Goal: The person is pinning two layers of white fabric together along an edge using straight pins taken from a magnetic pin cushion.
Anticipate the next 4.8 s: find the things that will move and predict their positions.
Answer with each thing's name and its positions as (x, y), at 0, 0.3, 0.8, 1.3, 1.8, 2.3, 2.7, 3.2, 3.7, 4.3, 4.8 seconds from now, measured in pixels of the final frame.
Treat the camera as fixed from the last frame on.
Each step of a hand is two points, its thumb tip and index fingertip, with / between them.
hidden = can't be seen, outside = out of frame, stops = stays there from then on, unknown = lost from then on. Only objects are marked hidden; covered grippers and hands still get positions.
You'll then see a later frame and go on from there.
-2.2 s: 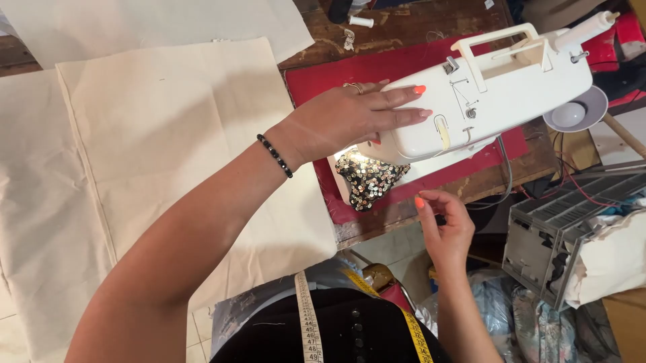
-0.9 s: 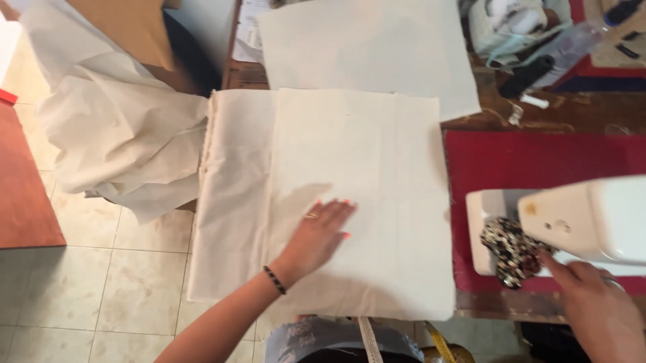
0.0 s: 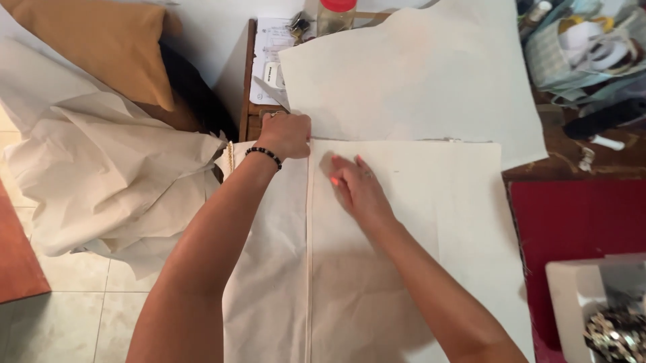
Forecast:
cream-white layered fabric: (414, 270) (409, 266) (410, 266) (410, 266) (408, 265) (408, 265) (408, 261) (410, 261) (396, 273) (374, 254) (402, 282)
left hand: (300, 147)/(305, 143) (298, 140)/(307, 142) (317, 147)/(318, 144) (315, 148)/(319, 146) (313, 147)/(320, 145) (321, 147)/(326, 143) (323, 151)/(330, 154) (314, 147)/(315, 141) (369, 150)/(352, 146) (381, 156)/(368, 158) (385, 153)/(368, 150)
right hand: (336, 178)/(336, 177) (330, 189)/(328, 187) (336, 184)/(332, 181) (338, 158)/(336, 153) (340, 159)/(338, 155) (343, 155)/(339, 153) (341, 154)/(340, 154) (341, 162)/(348, 145) (429, 332)/(427, 327) outside outside

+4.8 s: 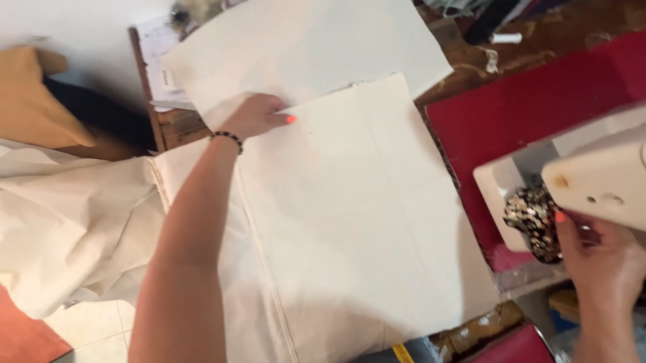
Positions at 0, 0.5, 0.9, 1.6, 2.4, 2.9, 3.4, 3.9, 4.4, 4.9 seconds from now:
cream-white layered fabric: (358, 230) (353, 228) (351, 237) (348, 237) (344, 226) (343, 221) (344, 217) (344, 219) (344, 214) (334, 231)
straight pin: hidden hidden (354, 132) (390, 95) (342, 115) (337, 120) (337, 113) (334, 117) (331, 114) (328, 111)
left hand: (294, 117)/(281, 119) (313, 118)/(290, 103) (332, 114)/(328, 101) (369, 96)/(365, 84) (329, 112)/(322, 105) (331, 108)/(332, 100) (339, 112)/(341, 105) (320, 107)/(318, 106) (321, 102)/(323, 94) (378, 80)/(375, 70)
right hand: (566, 216)/(570, 216) (615, 251)/(604, 249) (360, 131)/(363, 126) (400, 97)/(398, 99) (349, 117)/(350, 117) (343, 124)/(343, 122) (344, 118)/(346, 117) (338, 124)/(341, 119) (335, 124)/(340, 114) (393, 86)/(403, 73)

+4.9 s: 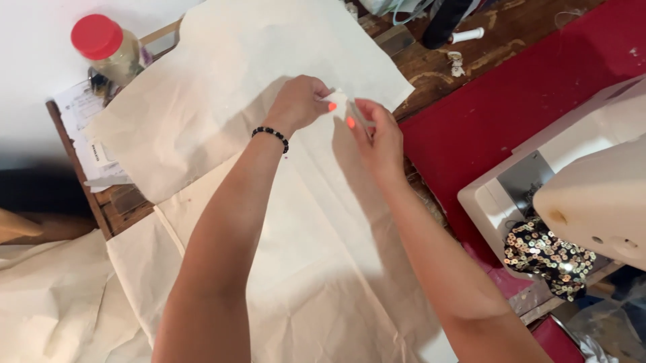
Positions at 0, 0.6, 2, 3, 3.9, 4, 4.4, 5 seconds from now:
cream-white layered fabric: (318, 287) (317, 288) (297, 249) (320, 279) (320, 288) stops
straight pin: hidden hidden hidden hidden (349, 119) (344, 122) (341, 128) (339, 133)
left hand: (334, 110)/(329, 98) (333, 105)/(331, 97) (318, 118)/(300, 130) (333, 126)/(304, 110) (332, 117)/(330, 112) (335, 120)/(332, 114) (331, 119)/(335, 114) (335, 134)/(340, 117)
right hand: (349, 119)/(358, 102) (345, 102)/(344, 107) (601, 303)/(595, 288) (528, 304)/(535, 300) (356, 125)/(354, 125) (348, 127)/(348, 125) (345, 136)/(344, 136) (346, 141)/(346, 139)

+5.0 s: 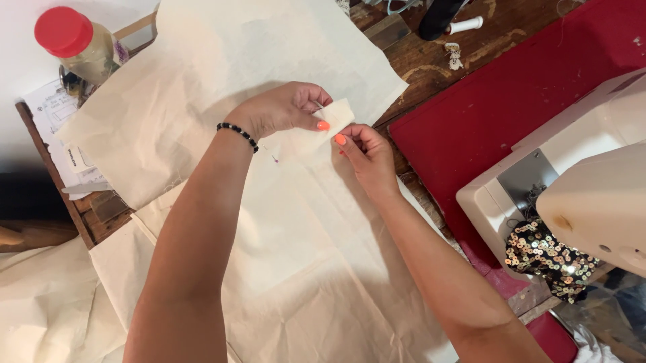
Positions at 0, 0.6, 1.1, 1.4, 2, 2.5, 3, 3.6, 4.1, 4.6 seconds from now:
cream-white layered fabric: (313, 287) (319, 264) stops
straight pin: (332, 132) hidden hidden hidden hidden hidden (293, 217) (293, 217) (293, 217) hidden
left hand: (328, 132)/(333, 113) (315, 245)/(301, 209) (316, 271)/(296, 234) (317, 272)/(296, 239) outside outside outside (285, 330)/(245, 300) (259, 334)/(207, 312) outside
right hand: (340, 138)/(340, 136) (307, 305)/(312, 255) (391, 287)/(408, 246) (412, 323)/(431, 272) (431, 338)/(438, 295) outside/(377, 343) outside (281, 341)/(264, 298) (352, 286)/(355, 248) outside/(327, 347)

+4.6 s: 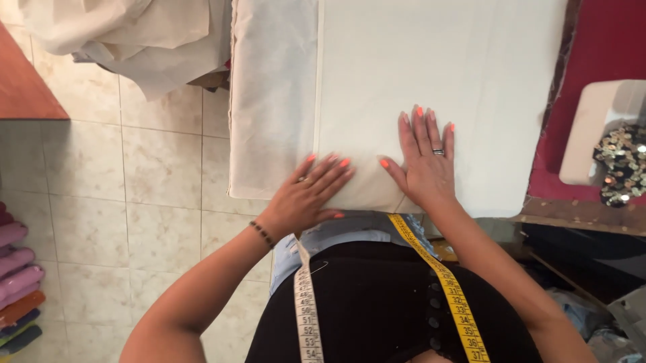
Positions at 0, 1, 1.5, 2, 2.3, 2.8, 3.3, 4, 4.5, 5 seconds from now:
cream-white layered fabric: (432, 86) (401, 63) (434, 71) (430, 79) (429, 85) (433, 84) (431, 79) (430, 79) (423, 88) (397, 82)
straight pin: hidden hidden hidden hidden (360, 187) (344, 188) (340, 191) (336, 193) hidden hidden
left hand: (346, 217)/(353, 171) (319, 197)/(307, 209) (322, 195)/(311, 198) (323, 202)/(321, 213) (324, 201)/(325, 211) (325, 202)/(324, 199) (326, 204)/(324, 203) (327, 199)/(330, 203) (317, 203)/(319, 207) (314, 199)/(315, 208)
right hand: (383, 160)/(404, 117) outside unknown

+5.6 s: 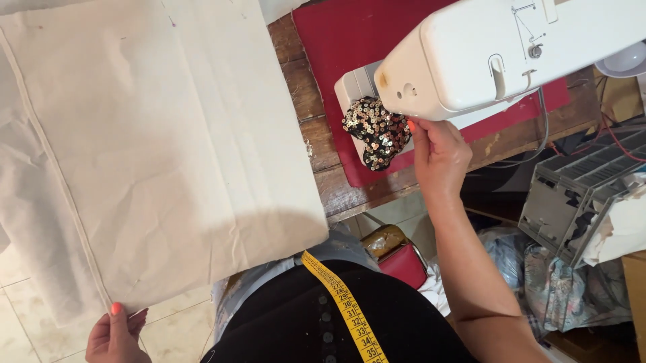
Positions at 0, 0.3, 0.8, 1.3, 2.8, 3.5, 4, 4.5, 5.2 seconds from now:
cream-white layered fabric: (172, 136) (171, 140) (177, 151) (165, 152) (178, 168) (194, 163) (187, 168) (188, 166) (171, 161)
straight pin: hidden hidden hidden hidden (398, 144) (272, 237) (273, 239) (273, 241) hidden
left hand: (117, 305)/(125, 313) (117, 308)/(125, 310) (169, 287)/(180, 301) (214, 272)/(231, 293) (246, 257)/(246, 279) (274, 252)/(268, 241) (278, 251)/(266, 243) (279, 251)/(265, 241) (274, 258)/(266, 245)
right hand: (415, 125)/(414, 120) (387, 131)/(386, 119) (387, 132)/(389, 123) (406, 130)/(405, 121) (405, 145)/(400, 147) (275, 231)/(276, 227) (274, 235)/(278, 233) (274, 237)/(279, 233) (281, 240)/(278, 237)

